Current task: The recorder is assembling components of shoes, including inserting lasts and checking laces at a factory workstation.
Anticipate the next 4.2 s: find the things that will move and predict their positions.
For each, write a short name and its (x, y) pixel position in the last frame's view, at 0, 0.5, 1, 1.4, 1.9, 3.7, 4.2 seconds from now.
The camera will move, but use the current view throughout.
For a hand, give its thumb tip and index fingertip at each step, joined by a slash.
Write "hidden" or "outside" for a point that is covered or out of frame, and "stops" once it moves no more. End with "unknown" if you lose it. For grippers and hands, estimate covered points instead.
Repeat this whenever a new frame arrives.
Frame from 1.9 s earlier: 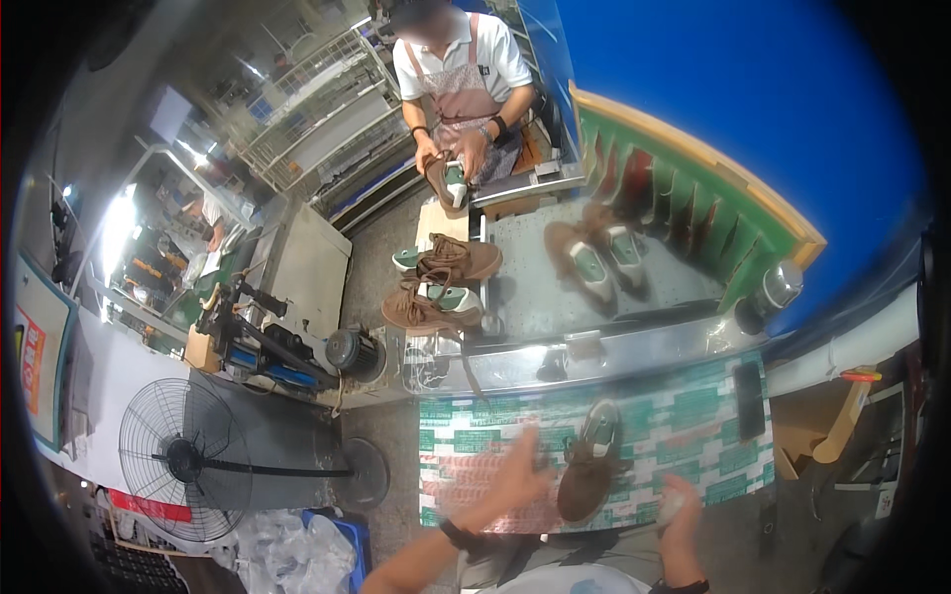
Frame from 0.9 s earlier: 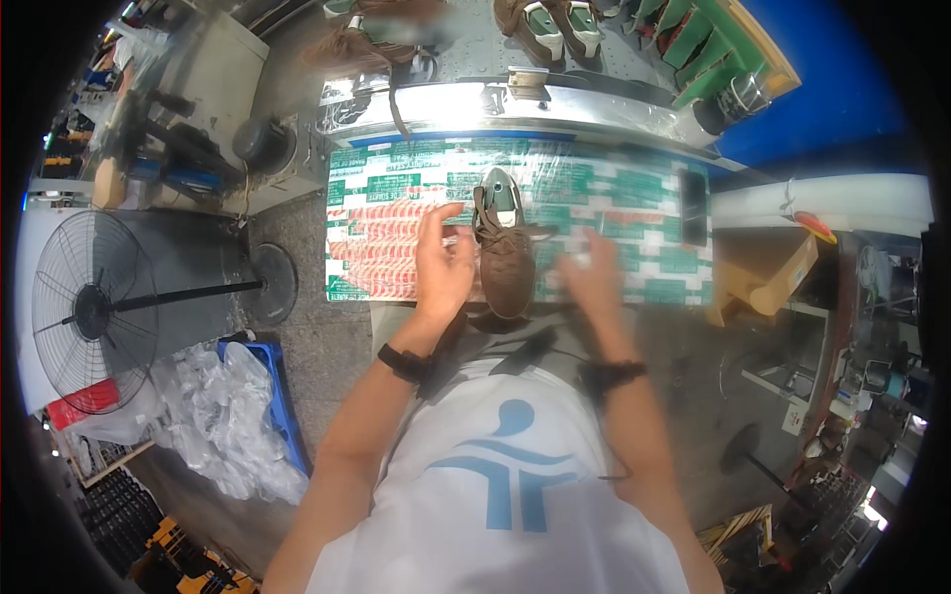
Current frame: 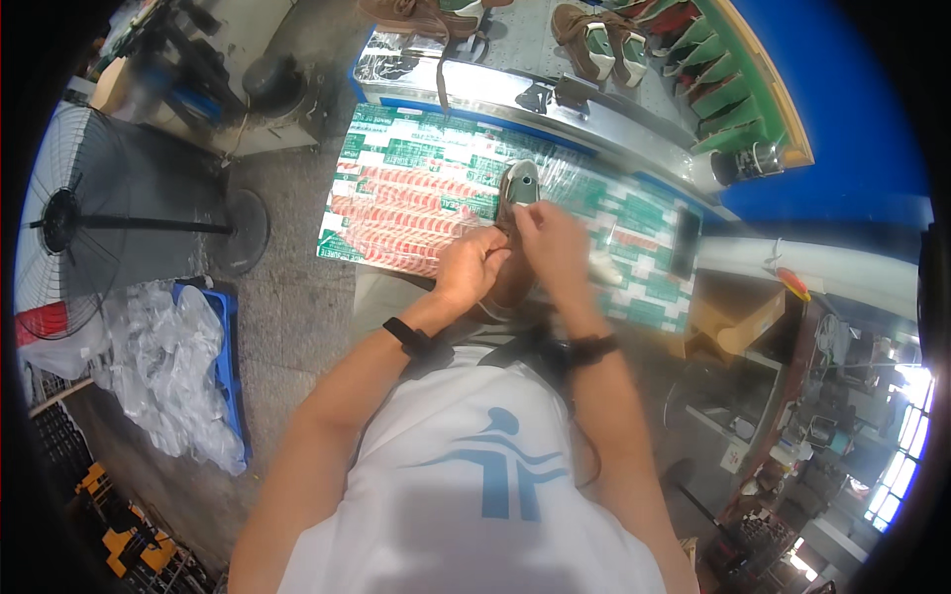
brown suede lace-up shoe with green last: (514, 235) (520, 241) (517, 239) (509, 237) (498, 234) (498, 222) (503, 230)
white-handled metal lace hook: (605, 270) (605, 270) (605, 270) (585, 255) (550, 286) (517, 282) (460, 304)
left hand: (506, 251)/(502, 243) (505, 246)/(501, 224) (510, 236)/(512, 209) (513, 231)/(516, 219) (510, 220)/(507, 214) (522, 174)/(524, 157) (527, 185)/(527, 156)
right hand: (518, 215)/(530, 217) (566, 192)/(565, 197) (693, 182)/(678, 154) (583, 278)/(595, 251) (538, 296)/(539, 279) (497, 287)/(524, 236) (453, 312)/(452, 272)

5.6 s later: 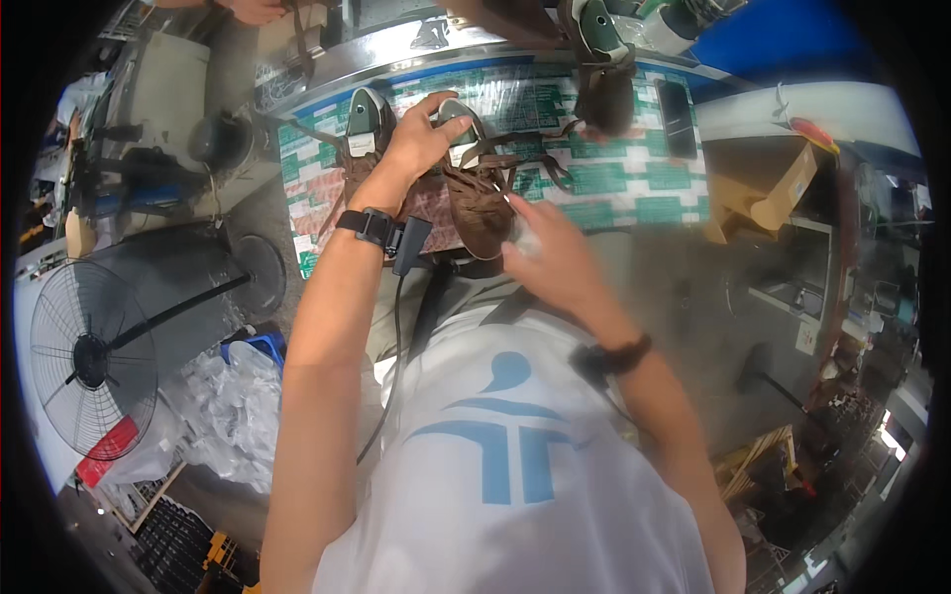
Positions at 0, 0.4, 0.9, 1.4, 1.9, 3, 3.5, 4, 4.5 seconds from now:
brown suede lace-up shoe with green last: (474, 183) (476, 183) (478, 183) (473, 174) (475, 172) (383, 133) outside hidden hidden
brown suede lace-up shoe with green last: (364, 151) (364, 151) (364, 151) (364, 151) (364, 151) (364, 151) (364, 151) (379, 167) (463, 188)
white-handled metal lace hook: (523, 235) (520, 229) (525, 270) (486, 245) (471, 251) (600, 214) (601, 215) (597, 196) (524, 216)
left hand: (471, 121)/(459, 100) (471, 122)/(461, 102) (470, 122)/(459, 101) (476, 121)/(461, 99) (477, 123)/(461, 100) (368, 143)/(354, 111) outside/(278, 9) (413, 185)/(366, 150) (456, 210)/(435, 196)
right hand: (505, 254)/(517, 199) (499, 239)/(513, 188) (511, 275)/(521, 214) (470, 254)/(477, 197) (458, 264)/(464, 209) (584, 214)/(609, 174) (583, 219)/(607, 176) (579, 199)/(601, 159) (524, 211)/(526, 196)

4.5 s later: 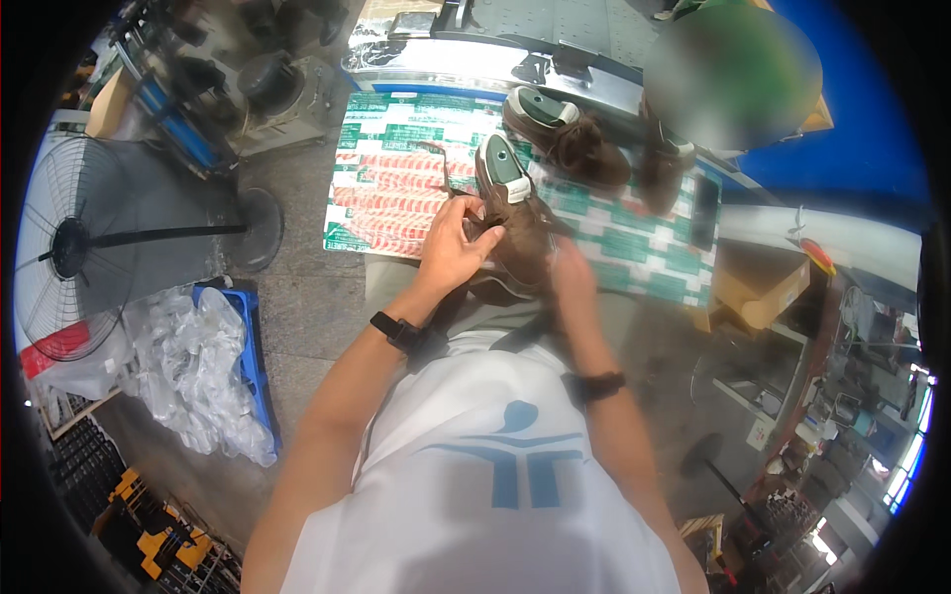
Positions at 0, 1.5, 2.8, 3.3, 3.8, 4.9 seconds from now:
white-handled metal lace hook: (551, 258) (626, 266) (536, 280) (531, 285) (559, 289) (491, 312)
left hand: (496, 233)/(479, 214) (543, 180)/(551, 167) (541, 181)/(544, 191) (571, 182)/(581, 181) (488, 75)/(477, 74) (543, 164)/(534, 138)
right hand: (555, 254)/(556, 241) (638, 263)/(633, 219) (530, 281)/(536, 260) (526, 284)/(531, 267) (542, 291)/(564, 263) (480, 321)/(480, 273)

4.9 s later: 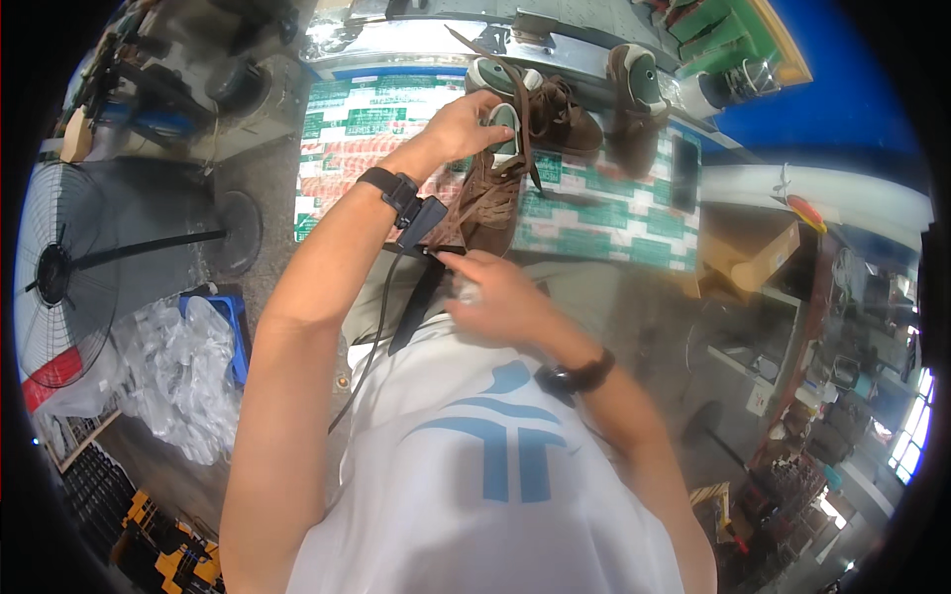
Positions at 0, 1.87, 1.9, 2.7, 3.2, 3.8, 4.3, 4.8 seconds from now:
brown suede lace-up shoe with green last: (495, 181) (487, 186) (491, 186) (497, 185) (494, 183) (452, 178) outside outside
white-handled metal lace hook: (467, 288) (535, 283) (537, 286) (508, 251) (565, 255) (493, 232) (552, 239) (559, 237)
left hand: (510, 133)/(501, 108) (508, 133)/(500, 103) (509, 134)/(501, 104) (519, 139)/(506, 103) (506, 145)/(477, 116) (467, 183)/(440, 153) (350, 10)/outside (525, 125)/(570, 89)
right hand: (456, 297)/(452, 248) (517, 283)/(540, 228) (517, 284)/(541, 229) (485, 255)/(503, 201) (536, 262)/(557, 220) (492, 248)/(503, 222) (545, 239)/(545, 223) (544, 242)/(548, 219)

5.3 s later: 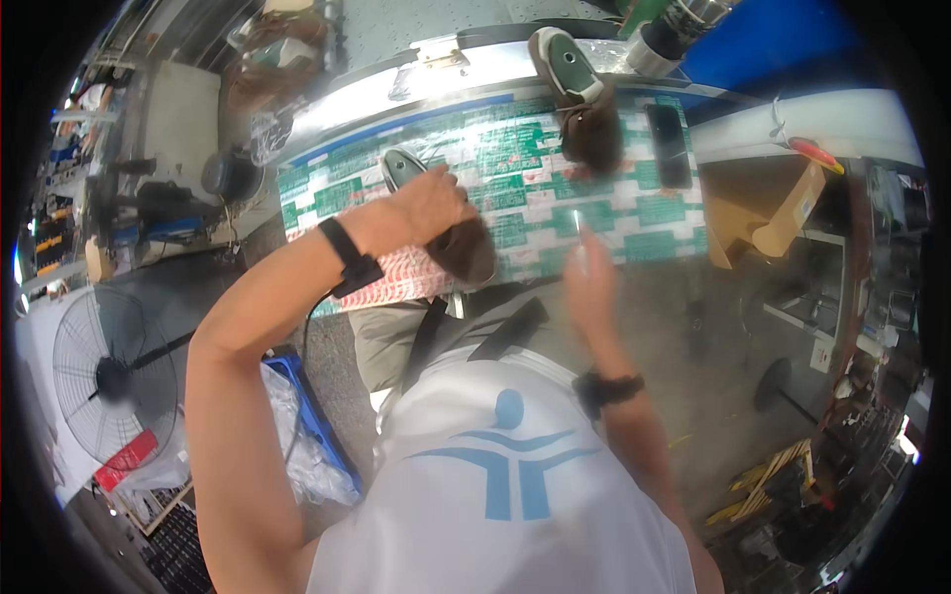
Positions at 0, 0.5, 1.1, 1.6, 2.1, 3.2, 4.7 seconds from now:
brown suede lace-up shoe with green last: (440, 217) (438, 223) (442, 236) (430, 232) (426, 235) (435, 240) (440, 238)
white-handled metal lace hook: (581, 254) (554, 241) (554, 241) (554, 241) hidden (555, 236) (486, 266)
left hand: (439, 210)/(466, 203) (428, 240)/(421, 225) (435, 233)/(429, 228) (439, 262)/(439, 255) (434, 261)/(431, 251) (425, 222)/(416, 203) (385, 218)/(393, 205)
right hand: (567, 259)/(584, 224) (448, 229)/(467, 173) (481, 250)/(482, 222) (432, 227)/(430, 211) (441, 220)/(434, 210) (565, 246)/(562, 205) (473, 252)/(475, 237)

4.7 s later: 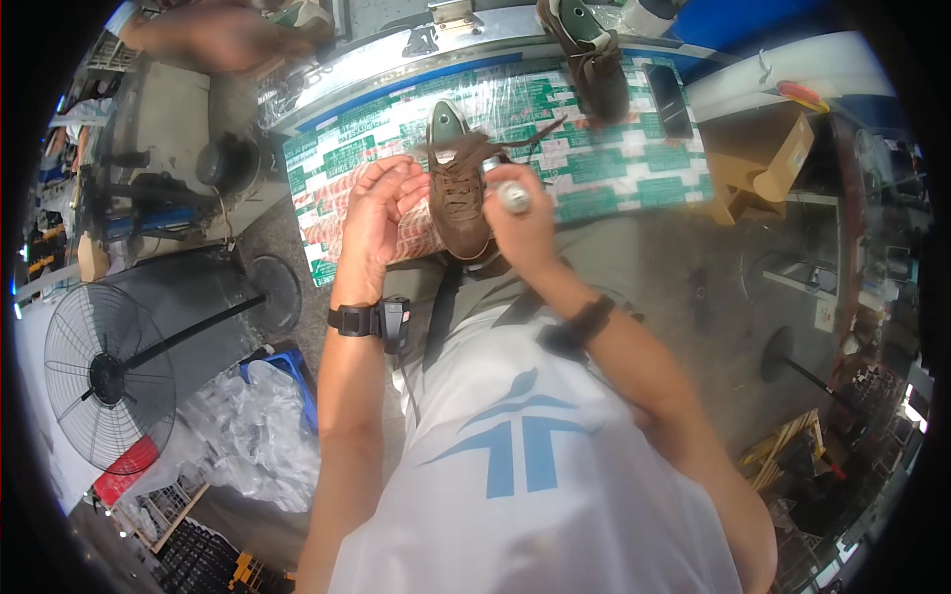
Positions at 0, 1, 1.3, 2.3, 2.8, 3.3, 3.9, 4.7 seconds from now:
white-handled metal lace hook: (513, 196) (712, 211) (520, 233) (492, 209) (528, 146) (519, 156) (646, 77) (465, 225)
left hand: (400, 166)/(407, 156) (449, 188)/(447, 171) (452, 159)/(447, 160) (453, 176)/(447, 175) (471, 165)/(461, 155) (463, 162)/(463, 156) (394, 16)/outside (459, 127)/(451, 96)
right hand: (493, 194)/(494, 179) (686, 186)/(696, 179) (512, 244)/(504, 229) (480, 216)/(477, 204) (498, 147)/(501, 132) (505, 162)/(502, 148) (663, 48)/(652, 43) (464, 234)/(467, 180)

